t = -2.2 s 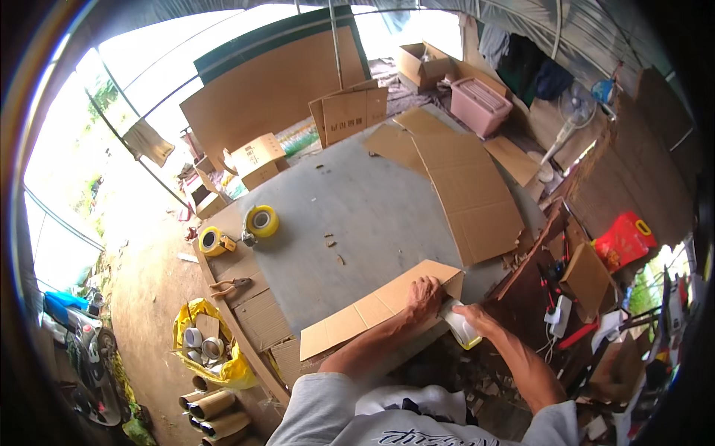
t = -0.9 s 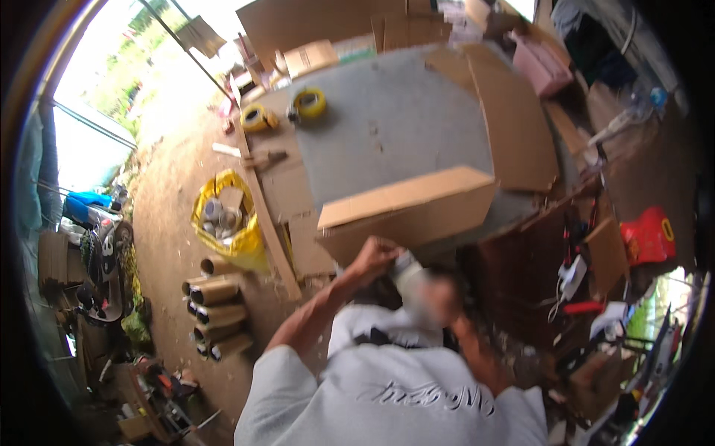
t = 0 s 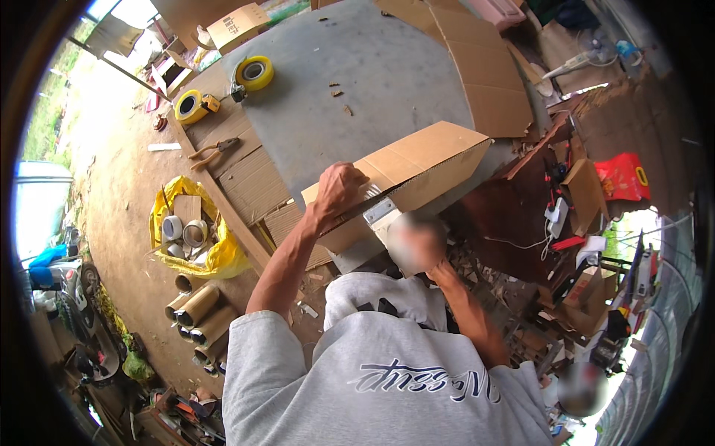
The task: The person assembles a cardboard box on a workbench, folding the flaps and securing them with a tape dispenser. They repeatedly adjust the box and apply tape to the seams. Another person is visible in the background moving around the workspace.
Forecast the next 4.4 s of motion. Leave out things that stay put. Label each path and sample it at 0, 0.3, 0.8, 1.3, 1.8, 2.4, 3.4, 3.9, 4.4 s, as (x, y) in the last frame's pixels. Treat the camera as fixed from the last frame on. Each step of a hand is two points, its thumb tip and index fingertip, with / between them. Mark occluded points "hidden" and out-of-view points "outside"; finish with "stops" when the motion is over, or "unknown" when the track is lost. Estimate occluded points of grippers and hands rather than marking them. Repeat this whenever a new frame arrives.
long brown cardboard box: (400, 178) (398, 177) (393, 180) (397, 183) (401, 184) (405, 195) (381, 191) stops
white tape dispenser with yellow roll: (393, 232) (394, 235) (400, 243) (398, 249) (391, 247) (408, 289) (354, 278) (356, 263) (356, 260)
left hand: (363, 180)/(361, 180) (342, 182)/(340, 176) (367, 211)/(375, 184) (372, 214)/(373, 187) (371, 211)/(363, 195) (334, 204)/(326, 196) (332, 227)/(333, 225) (325, 192)/(325, 188) (304, 221)/(318, 195)
right hand: (402, 227)/(398, 242) (398, 227)/(396, 243) (406, 237)/(406, 253) (400, 238)/(407, 255) (386, 230)/(386, 239) (412, 290)/(412, 301) (359, 281)/(360, 283) (363, 261)/(361, 272) (362, 256)/(361, 266)

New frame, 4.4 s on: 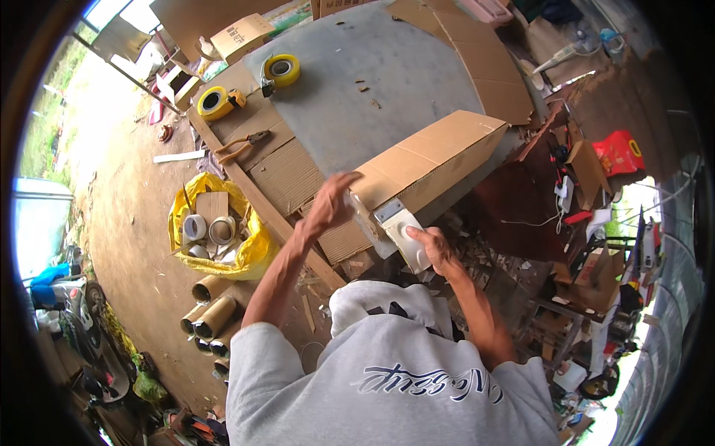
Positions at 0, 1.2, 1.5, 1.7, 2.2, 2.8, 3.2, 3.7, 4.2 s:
white tape dispenser with yellow roll: (404, 234) (399, 248) (396, 251) (395, 265) (448, 250) (425, 273) (381, 258) (369, 243) (371, 244)
left hand: (347, 204)/(361, 176) (388, 216)/(381, 194) (385, 215)/(374, 187) (383, 207)/(376, 188) (404, 189)/(389, 189) (412, 250)/(412, 248) (370, 224)/(370, 229) (368, 157)/(367, 161) (393, 167)/(393, 166)
right hand: (412, 228)/(407, 241) (399, 239)/(404, 247) (392, 242)/(398, 249) (387, 254)/(390, 258) (451, 250)/(456, 263) (433, 289)/(435, 277) (386, 267)/(389, 264) (363, 251)/(378, 253) (363, 252)/(376, 258)

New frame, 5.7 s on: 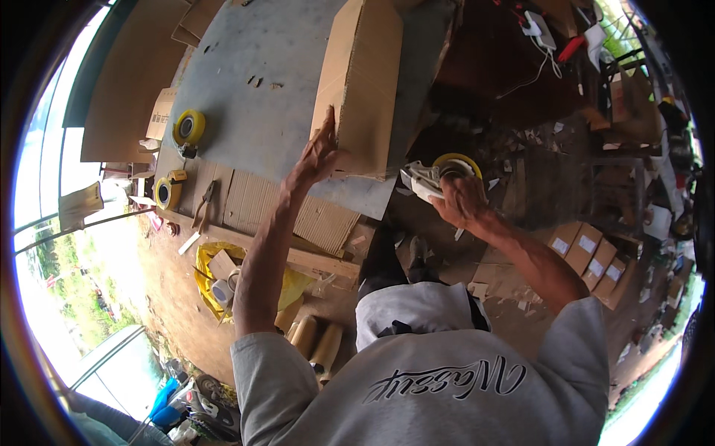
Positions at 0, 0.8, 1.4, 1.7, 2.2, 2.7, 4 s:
white tape dispenser with yellow roll: (438, 181) (427, 161) (461, 156) (464, 177) (480, 168) (471, 171) (404, 219)
left hand: (345, 153)/(326, 105) (367, 154)/(340, 112) (354, 183)/(346, 187) (345, 172)/(344, 177) (317, 174)/(332, 179) (314, 143)/(307, 147) (373, 204)/(381, 209)
right hand: (434, 200)/(441, 181) (407, 178)/(416, 174) (456, 146)/(471, 152) (462, 169)/(472, 177) (477, 162)/(487, 173) (471, 163)/(483, 175) (414, 238)/(427, 218)

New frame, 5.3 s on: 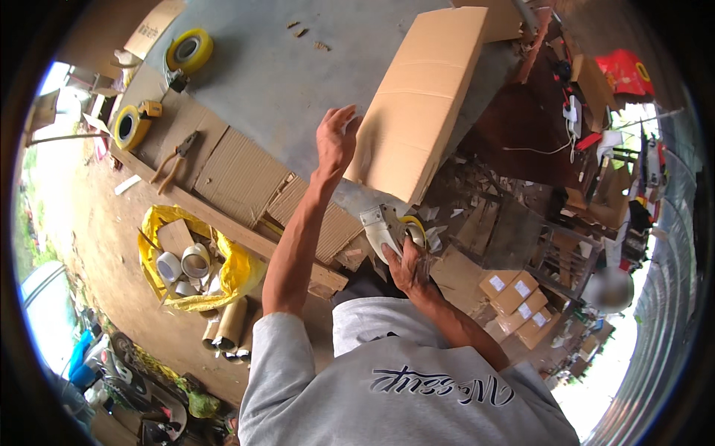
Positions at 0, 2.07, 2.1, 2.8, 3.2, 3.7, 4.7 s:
long brown cardboard box: (420, 105) (420, 105) (420, 105) (392, 85) (410, 95) (392, 97) (392, 97)
white tape dispenser with yellow roll: (390, 232) (516, 168) (516, 175) (467, 216) (473, 241) (408, 260) (359, 220)
left hand: (359, 121)/(354, 107) (371, 156)/(349, 137) (349, 149)/(329, 146) (362, 159)/(352, 152) (425, 216)/(412, 201) (372, 227)/(382, 235) (337, 132)/(337, 128)
right hand: (383, 249)/(399, 242) (501, 169)/(509, 176) (505, 171)/(513, 178) (473, 221)/(470, 223) (477, 262)/(482, 242) (420, 275)/(427, 259) (351, 235)/(371, 223)

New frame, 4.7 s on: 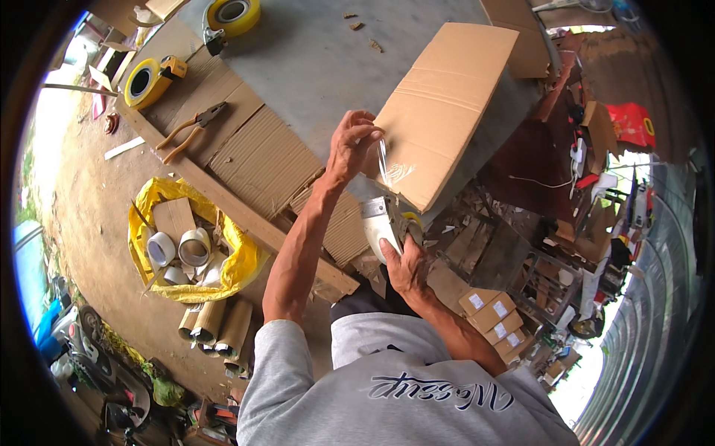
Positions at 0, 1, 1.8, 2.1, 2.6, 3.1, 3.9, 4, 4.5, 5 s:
long brown cardboard box: (441, 114) (446, 119) (445, 103) (441, 100) (427, 99) (450, 113) stops
white tape dispenser with yellow roll: (388, 227) (428, 249) (467, 197) (499, 186) (459, 211) (527, 205) (488, 231) (471, 221) (449, 219) (443, 215)
left hand: (382, 136)/(381, 133) (418, 192)/(416, 125) (418, 191)/(420, 128) (422, 183)/(419, 127) (372, 135)/(362, 141) (395, 171)/(380, 172) (466, 203)/(458, 202) (439, 182)/(431, 182) (385, 135)/(385, 133) (386, 126)/(388, 124)
right hand: (381, 242)/(397, 232) (407, 265)/(421, 258) (447, 207)/(462, 198) (480, 179)/(488, 184) (465, 203)/(465, 212) (539, 214)/(522, 202) (506, 238)/(489, 229) (488, 225)/(472, 224) (463, 218)/(448, 221) (458, 215)/(444, 216)

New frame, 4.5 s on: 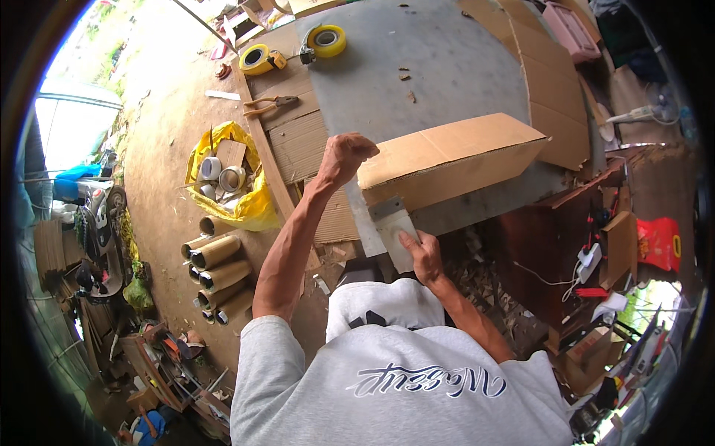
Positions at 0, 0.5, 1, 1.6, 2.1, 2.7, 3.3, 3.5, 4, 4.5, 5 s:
long brown cardboard box: (449, 159) (449, 159) (453, 159) (457, 165) (457, 166) (430, 115) (455, 146) (465, 152) (458, 158) (437, 131) (431, 138)
white tape dispenser with yellow roll: (397, 233) (394, 228) (391, 218) (388, 232) (401, 265) (377, 203) (401, 215) (402, 230) (425, 271) (410, 234) (388, 221)
left hand: (370, 151)/(372, 150) (372, 144)/(375, 144) (377, 160)/(373, 154) (395, 180)/(390, 169) (398, 154)/(377, 161) (369, 79)/(352, 93) (411, 158)/(401, 148) (420, 162)/(407, 146) (417, 158)/(407, 145) (386, 112)/(369, 124) (380, 129)/(371, 135)
right hand: (403, 233)/(400, 239) (401, 229)/(399, 235) (398, 221)/(394, 224) (396, 233)/(393, 232) (408, 266)/(408, 276) (385, 207)/(381, 209) (407, 219)/(402, 219) (410, 232)/(407, 231) (431, 274)/(428, 277) (418, 236)/(417, 242) (395, 227)/(400, 227)

